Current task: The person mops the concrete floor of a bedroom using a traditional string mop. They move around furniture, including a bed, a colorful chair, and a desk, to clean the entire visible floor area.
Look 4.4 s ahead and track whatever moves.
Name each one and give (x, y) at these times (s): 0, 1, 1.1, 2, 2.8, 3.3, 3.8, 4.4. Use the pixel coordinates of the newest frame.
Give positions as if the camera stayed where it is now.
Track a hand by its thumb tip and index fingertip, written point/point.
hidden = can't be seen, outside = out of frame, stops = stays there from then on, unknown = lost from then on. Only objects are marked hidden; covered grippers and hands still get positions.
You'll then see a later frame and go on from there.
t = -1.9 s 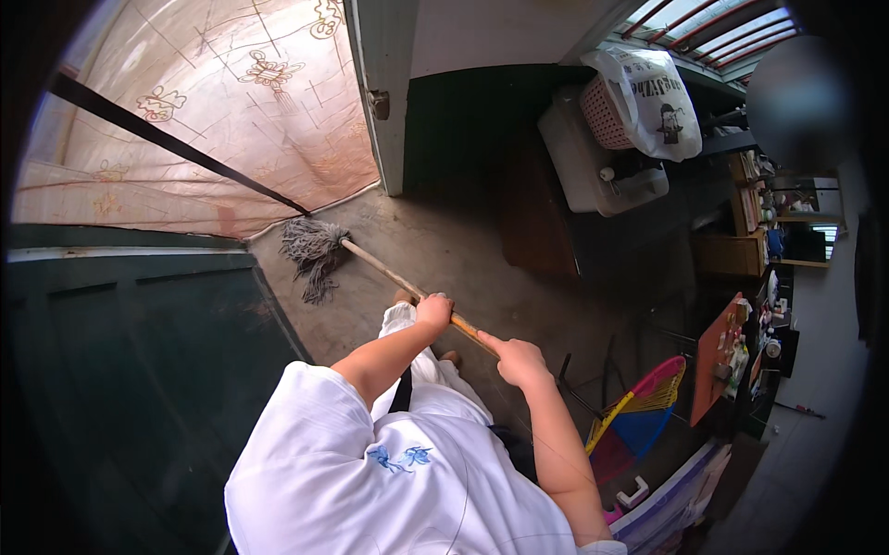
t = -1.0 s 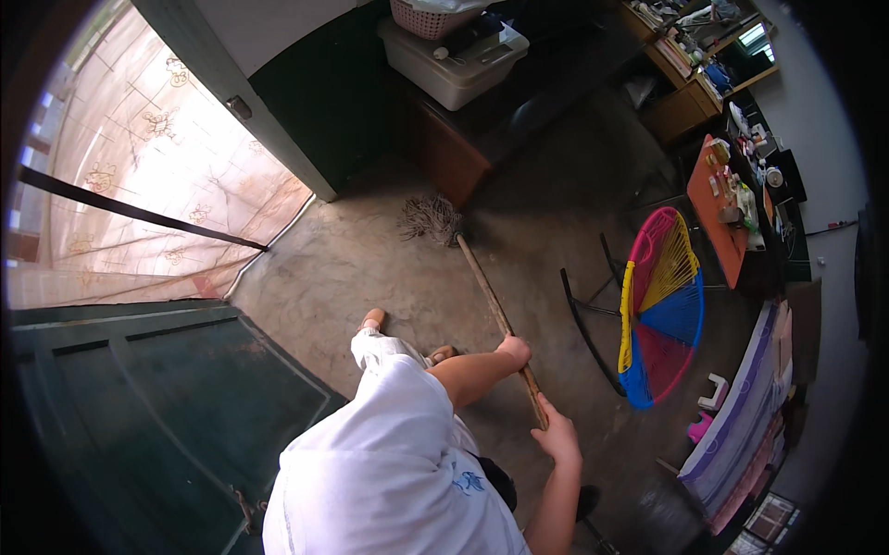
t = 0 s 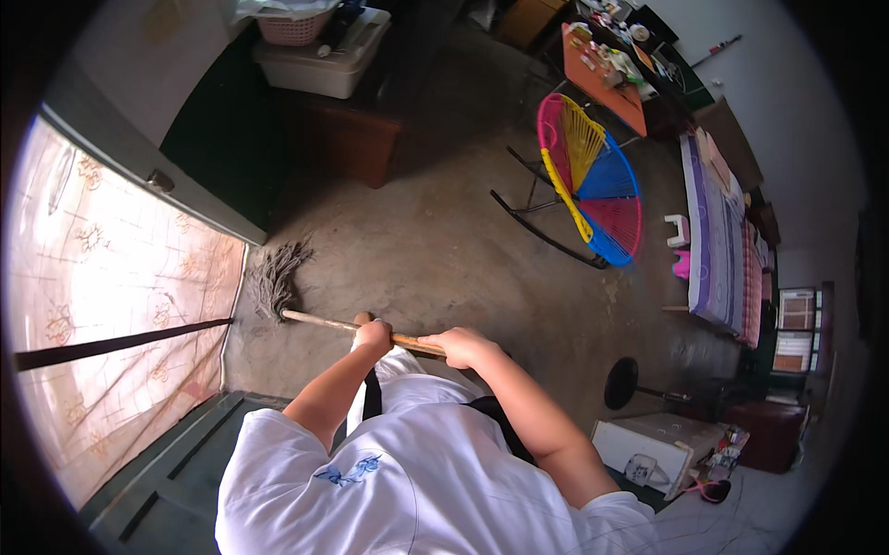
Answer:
string mop with wooden handle: (328, 322) (556, 333) (554, 333) (367, 327) (514, 337) (594, 367) (555, 355) (489, 336)
left hand: (389, 341)/(388, 335) (553, 395)/(556, 392) (552, 398)/(555, 395) (411, 357)/(409, 349) (514, 367)/(515, 362) (565, 399)/(568, 395) (490, 383)/(486, 376) (369, 380)/(368, 367)
right hand: (453, 355)/(422, 340) (583, 445)/(586, 416) (582, 449)/(586, 419) (477, 387)/(449, 367) (576, 414)/(574, 400) (598, 451)/(594, 439) (527, 382)/(528, 364) (401, 358)/(397, 357)

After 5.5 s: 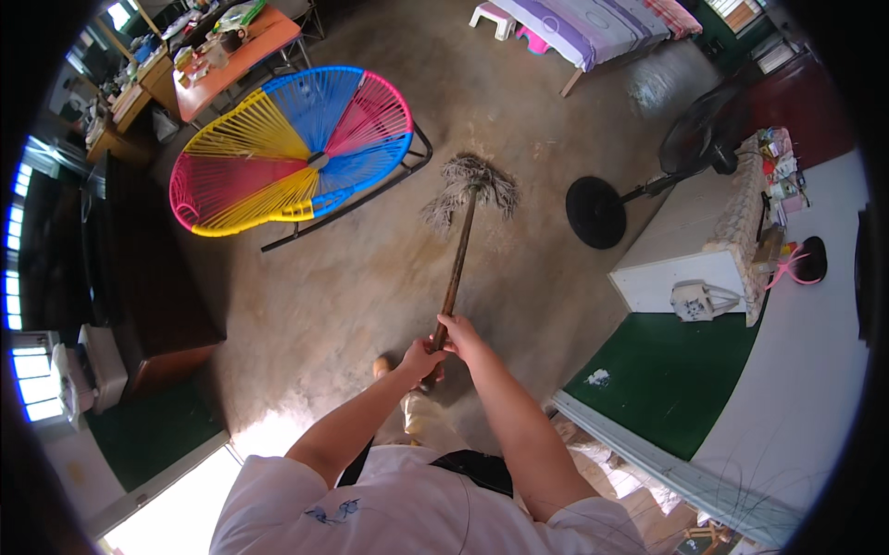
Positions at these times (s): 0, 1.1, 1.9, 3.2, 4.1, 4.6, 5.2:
string mop with wooden handle: (461, 253) (516, 110) (520, 162) (512, 107) (468, 30) outside outside
left hand: (444, 348)/(439, 348) (536, 133)/(533, 137) (536, 232)/(533, 238) (552, 162)/(552, 164) (492, 57)/(489, 58) (483, 11)/(481, 13) outside
right hand: (436, 315)/(437, 325) (497, 143)/(499, 148) (493, 218)/(497, 220) (530, 150)/(531, 157) (470, 53)/(471, 58) (464, 15)/(464, 21) (474, 1)/(480, 4)

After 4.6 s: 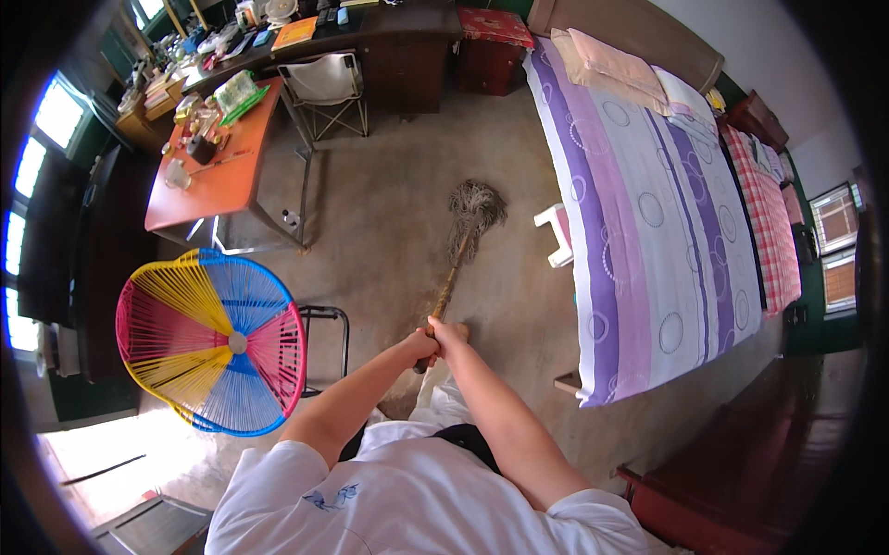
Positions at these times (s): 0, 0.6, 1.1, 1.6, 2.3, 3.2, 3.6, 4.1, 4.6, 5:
string mop with wooden handle: (451, 277) (505, 206) (428, 307) (377, 385) (477, 338) (359, 468) (397, 446) (485, 423) (403, 461) (325, 506)
left hand: (440, 347)/(440, 344) (511, 286)/(508, 285) (403, 421)/(397, 416) (306, 489)/(304, 487) (414, 434)/(409, 425) (283, 542)/(283, 534) (312, 518)/(313, 507) (412, 483)/(416, 471) (312, 512)/(314, 503) (234, 544)/(231, 539)
right hand: (431, 314)/(425, 324) (490, 268)/(497, 275) (415, 358)/(409, 352) (347, 449)/(343, 442) (444, 397)/(439, 388) (309, 518)/(308, 515) (337, 492)/(337, 489) (440, 458)/(436, 456) (346, 491)/(344, 482) (268, 530)/(265, 524)

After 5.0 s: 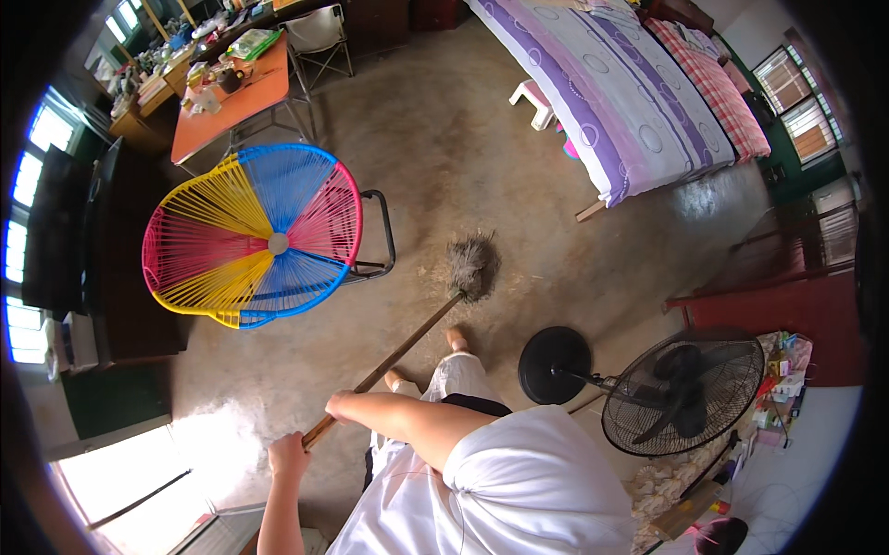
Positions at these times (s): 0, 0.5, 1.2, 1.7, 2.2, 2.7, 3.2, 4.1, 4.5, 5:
string mop with wooden handle: (413, 340) (467, 303) (519, 288) (406, 382) (470, 360) (497, 356) (355, 455) (387, 420) (411, 412) (268, 502)
left hand: (307, 450)/(301, 444) (360, 392)/(355, 384) (429, 364)/(428, 359) (305, 469)/(303, 462) (396, 437)/(392, 433) (461, 423)/(458, 414) (315, 508)/(311, 505) (342, 475)/(343, 474) (389, 460)/(391, 454) (258, 512)/(256, 512)
right hand: (348, 419)/(343, 416) (396, 367)/(395, 364) (458, 341)/(456, 338) (346, 439)/(340, 434) (427, 405)/(423, 402) (470, 399)/(468, 395) (340, 487)/(333, 481) (365, 455)/(360, 449) (404, 441)/(399, 435) (277, 500)/(274, 494)

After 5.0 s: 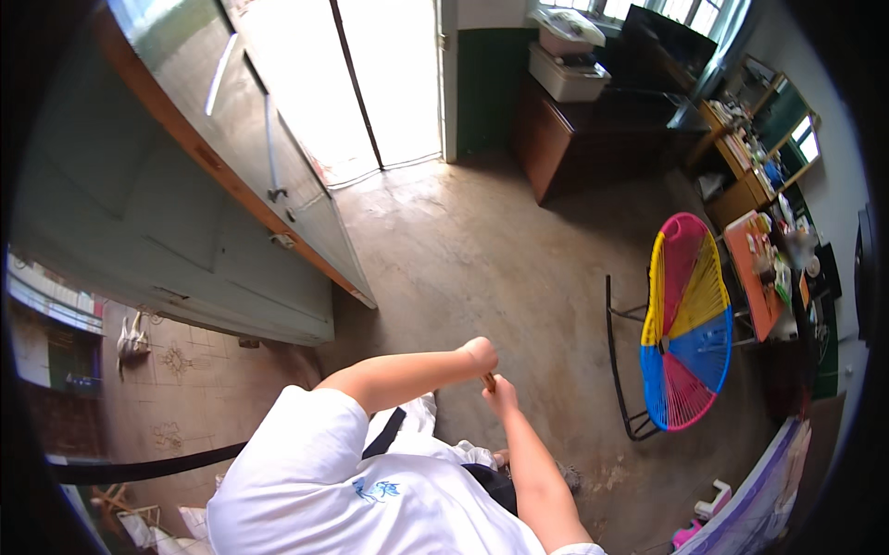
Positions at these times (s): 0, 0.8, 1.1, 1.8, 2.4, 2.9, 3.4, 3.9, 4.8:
string mop with wooden handle: (492, 384) (521, 367) (560, 445) (498, 305) (501, 448) (440, 541) (437, 541) (465, 499) (475, 332)
left hand: (483, 375)/(477, 368) (522, 371)/(514, 353) (524, 411)/(520, 412) (446, 216)/(447, 214) (488, 358)/(492, 354) (446, 491)/(451, 486) (473, 489)/(463, 495) (489, 451)/(471, 461) (512, 312)/(512, 313)
right hand: (486, 389)/(492, 385) (511, 372)/(515, 364) (519, 421)/(524, 418) (450, 249)/(454, 250) (487, 375)/(490, 376) (448, 488)/(449, 493) (440, 482)/(428, 491) (499, 432)/(484, 440) (580, 287)/(547, 289)

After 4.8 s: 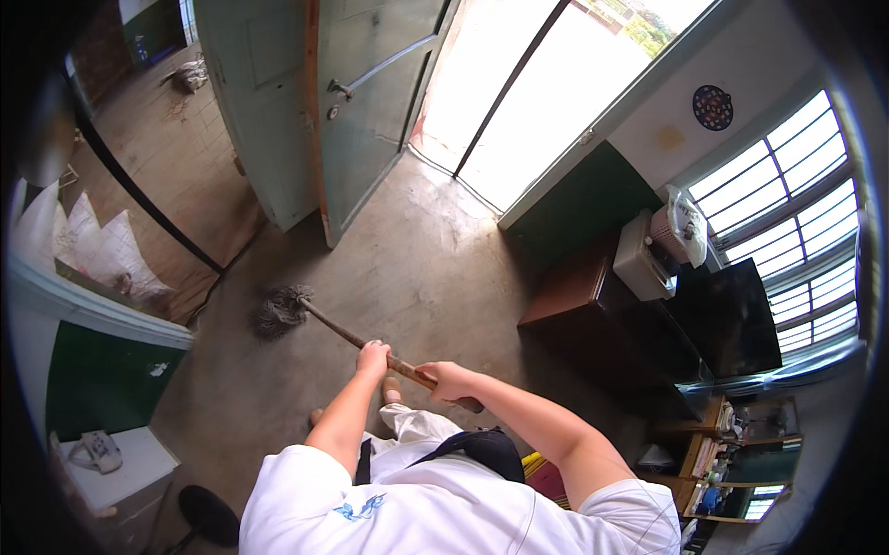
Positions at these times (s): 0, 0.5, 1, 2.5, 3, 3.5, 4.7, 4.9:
string mop with wooden handle: (340, 330) (263, 400) (227, 461) (378, 276) (268, 309) (304, 302) (480, 144) (480, 145)
left hand: (387, 356)/(386, 357) (336, 415)/(328, 405) (279, 455)/(273, 450) (443, 331)/(444, 329) (325, 341)/(325, 337) (355, 327)/(352, 322) (488, 189)/(487, 191) (489, 194)/(488, 195)
right hand: (437, 397)/(416, 368) (380, 439)/(352, 416) (295, 458)/(276, 456) (499, 355)/(476, 323) (372, 328)/(342, 314) (414, 293)/(384, 287) (515, 182)/(509, 173) (526, 187)/(515, 176)

